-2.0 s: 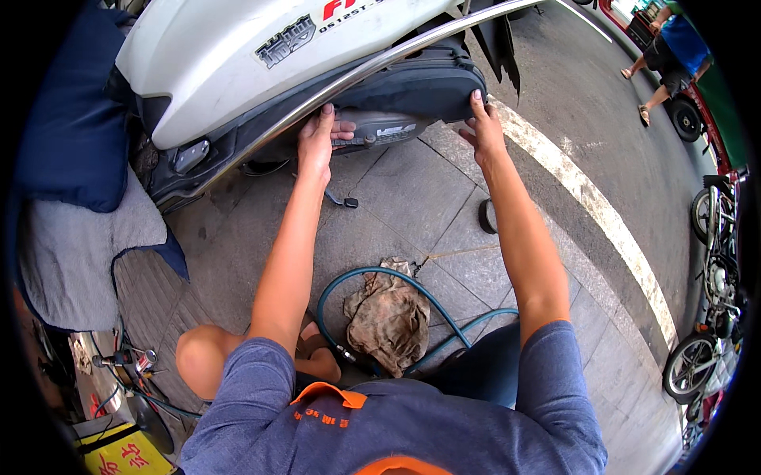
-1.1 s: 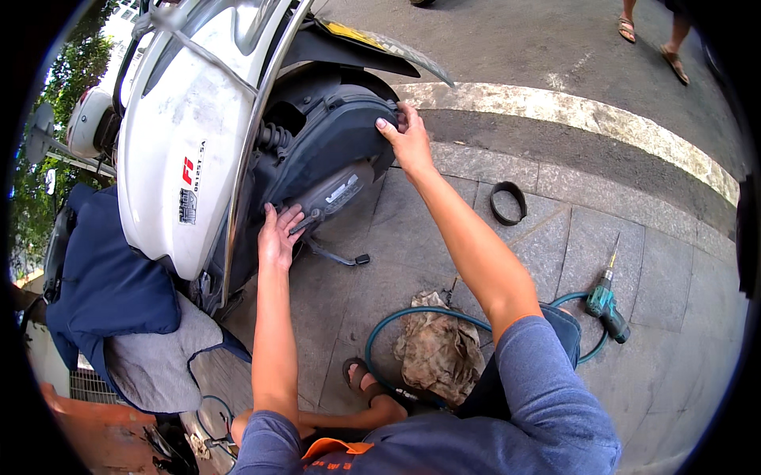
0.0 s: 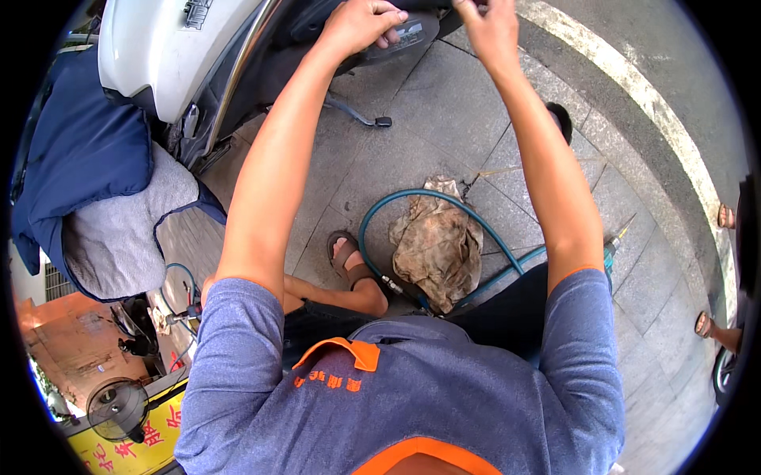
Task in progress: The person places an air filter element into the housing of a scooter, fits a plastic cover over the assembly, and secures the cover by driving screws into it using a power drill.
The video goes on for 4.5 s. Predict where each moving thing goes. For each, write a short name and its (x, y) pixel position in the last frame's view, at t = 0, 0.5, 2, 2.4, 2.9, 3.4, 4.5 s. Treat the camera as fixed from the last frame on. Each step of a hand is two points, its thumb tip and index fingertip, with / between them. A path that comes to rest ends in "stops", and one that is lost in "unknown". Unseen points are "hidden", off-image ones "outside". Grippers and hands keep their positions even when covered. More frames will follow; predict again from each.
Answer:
teal cordless drill: (609, 256) (609, 256) (609, 256) (609, 256) (603, 256) (600, 259) (620, 155)
black plastic air filter cover: (369, 4) hidden outside stops
bunch of small dark screws: (465, 188) (465, 188) (457, 179) (425, 162) (458, 179) hidden (548, 109)
left hand: (399, 22)/(401, 24) (461, 126)/(457, 115) (450, 173)/(455, 179) (425, 149)/(430, 151) (462, 181)/(463, 174) (464, 186)/(464, 179) (565, 82)/(577, 87)
right hand: outside (488, 86)/(490, 81) (459, 187)/(460, 173) (460, 141)/(462, 126) (614, 249)/(621, 248) (592, 284)/(615, 261) (625, 166)/(598, 143)

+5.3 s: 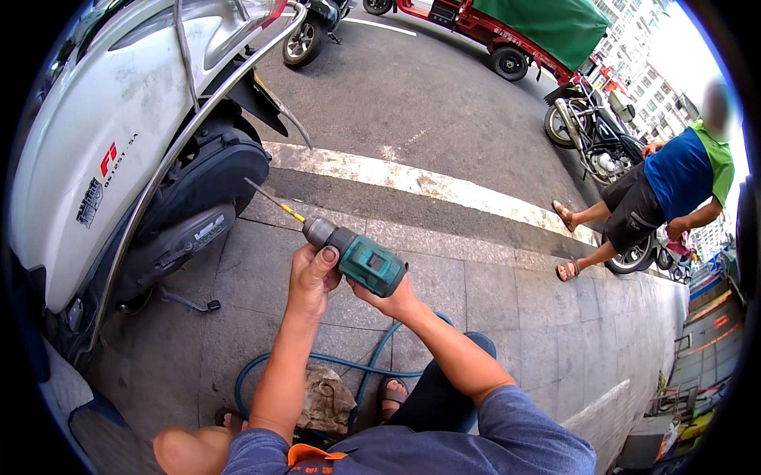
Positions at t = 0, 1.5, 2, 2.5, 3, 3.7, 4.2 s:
teal cordless drill: (366, 262) (322, 272) (311, 277) (311, 272) (305, 270) (301, 272) (284, 248)
bunch of small dark screws: hidden (247, 243) (243, 227) (240, 219) (235, 220) (247, 195) (232, 210)
left hand: (332, 252)/(341, 247) (236, 224)/(245, 218) (223, 213)/(233, 204) (218, 209)/(227, 200) (214, 211)/(223, 202) (229, 165)/(253, 165) (233, 184)/(248, 188)
right hand: (350, 285)/(354, 264) (347, 280)/(344, 265) (340, 281)/(339, 270) (338, 273)/(337, 269) (328, 275)/(328, 265) (316, 278)/(318, 236) (301, 259)/(307, 224)

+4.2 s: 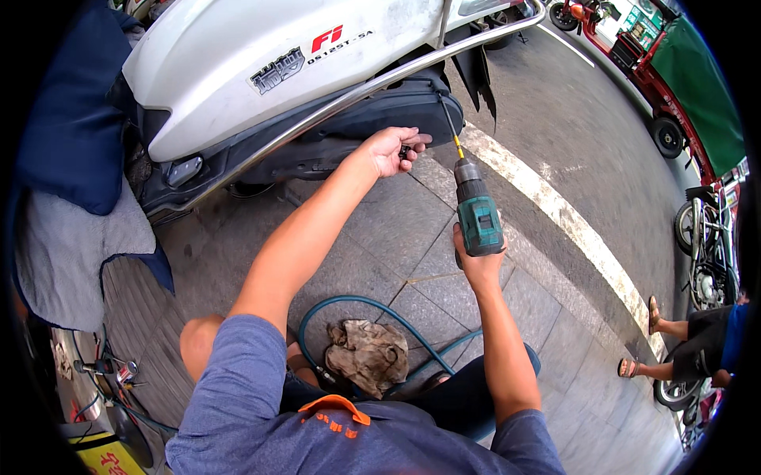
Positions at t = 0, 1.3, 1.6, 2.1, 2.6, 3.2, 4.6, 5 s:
teal cordless drill: (478, 218) (486, 221) (480, 222) (481, 216) (483, 213) (486, 210) (478, 251) (488, 265)
bunch of small dark screws: (404, 152) (407, 153) (406, 152) (408, 152) (408, 153) (408, 153) (397, 196) (401, 189)
left hand: (418, 129)/(429, 140) (416, 128)/(431, 138) (416, 127)/(429, 138) (418, 126)/(433, 139) (419, 126)/(433, 139) (419, 128)/(434, 139) (395, 177)/(402, 182) (398, 166)/(406, 176)
right hand: (457, 230)/(480, 203) (458, 229)/(467, 213) (453, 228)/(464, 213) (451, 223)/(460, 210) (454, 223)/(462, 208) (456, 222)/(465, 206) (454, 272)/(456, 251) (467, 285)/(467, 264)

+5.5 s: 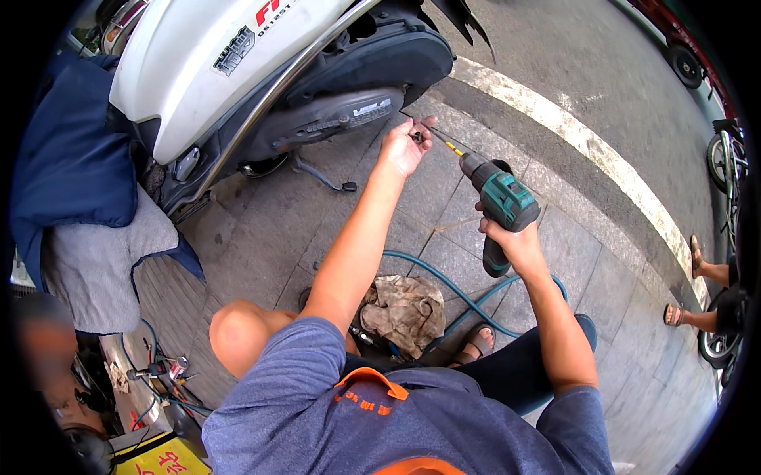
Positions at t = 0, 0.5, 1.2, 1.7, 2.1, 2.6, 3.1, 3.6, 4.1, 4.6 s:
teal cordless drill: (504, 198) (501, 191) (485, 171) (462, 168) (445, 181) (431, 163) (425, 152) (397, 157) (404, 153) (403, 150)
bunch of small dark screws: (417, 138) (406, 118) (378, 91) (366, 94) (365, 100) (370, 110) (375, 119) (380, 128) (366, 124) (351, 119)
left hand: (410, 118)/(420, 119) (399, 93)/(405, 93) (362, 74)/(374, 72) (347, 66)/(355, 73) (352, 68)/(358, 77) (356, 64)/(362, 62) (356, 66)/(362, 63) (376, 102)/(385, 100) (386, 104)/(398, 100) (342, 102)/(351, 94)
right hand: (484, 225)/(485, 200) (478, 217)/(479, 192) (457, 197)/(458, 168) (433, 191)/(436, 168) (439, 185)/(441, 150) (413, 183)/(426, 150) (397, 175)/(405, 155) (381, 172)/(396, 140) (385, 169)/(395, 156) (391, 174)/(398, 135)

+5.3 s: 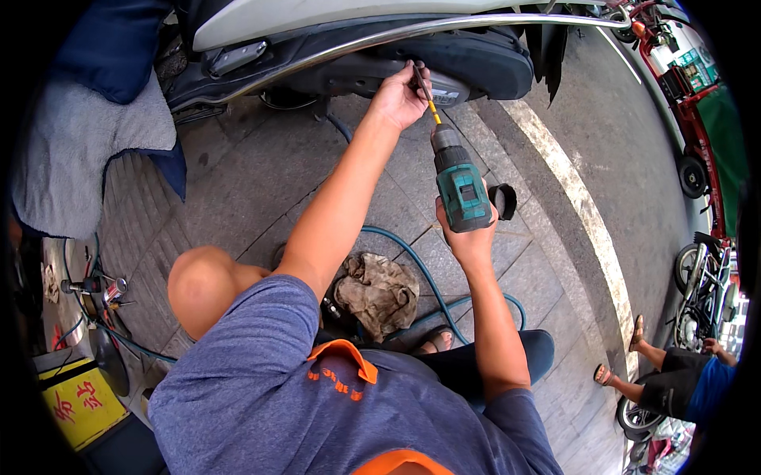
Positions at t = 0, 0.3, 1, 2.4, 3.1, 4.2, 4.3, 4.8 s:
teal cordless drill: (461, 190) (466, 190) (428, 184) (405, 178) (407, 197) (509, 233) (510, 229) (482, 199)
bunch of small dark screws: (415, 83) (411, 81) (401, 78) (398, 75) (424, 127) (453, 127) (450, 127) (460, 110)
left hand: (409, 61)/(419, 66) (402, 59)/(414, 64) (395, 54)/(409, 58) (376, 45)/(408, 59) (429, 106)/(438, 118) (455, 105)/(466, 105) (451, 105)/(461, 105) (462, 92)/(475, 93)
right hand: (440, 207)/(460, 171) (441, 205)/(460, 176) (425, 197)/(445, 156) (394, 191)/(420, 145) (414, 216)/(430, 168) (485, 241)/(489, 223) (486, 239)/(488, 221) (466, 208)/(492, 187)

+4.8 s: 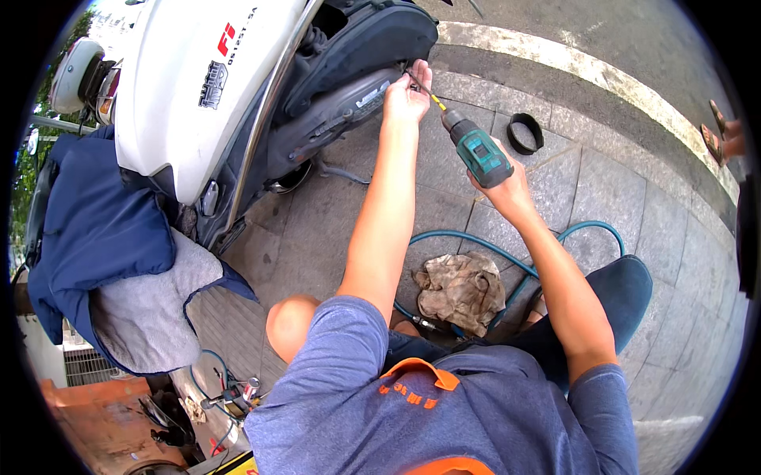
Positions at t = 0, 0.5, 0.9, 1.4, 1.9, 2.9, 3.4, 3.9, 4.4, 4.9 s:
teal cordless drill: (480, 154) (477, 147) (474, 147) (473, 144) (470, 142) (515, 165) (523, 146) (519, 113) (518, 107) (519, 105)
bunch of small dark screws: (415, 87) (415, 84) (414, 84) (417, 103) (428, 136) (434, 84) (451, 56) (448, 34) hidden hidden
left hand: (403, 72)/(414, 62) (412, 66)/(420, 60) (412, 67)/(421, 62) (415, 90)/(421, 83) (421, 117)/(428, 120) (422, 69)/(430, 70) (446, 45)/(452, 47) (448, 33)/(451, 29) (443, 113)/(445, 110) (435, 133)/(440, 133)
right hand: (471, 174)/(483, 136) (464, 164)/(478, 132) (466, 159)/(476, 130) (462, 166)/(472, 131) (464, 160)/(473, 126) (499, 187)/(505, 173) (514, 165)/(517, 144) (498, 133)/(502, 116) (497, 127)/(499, 108) (497, 125)/(500, 105)

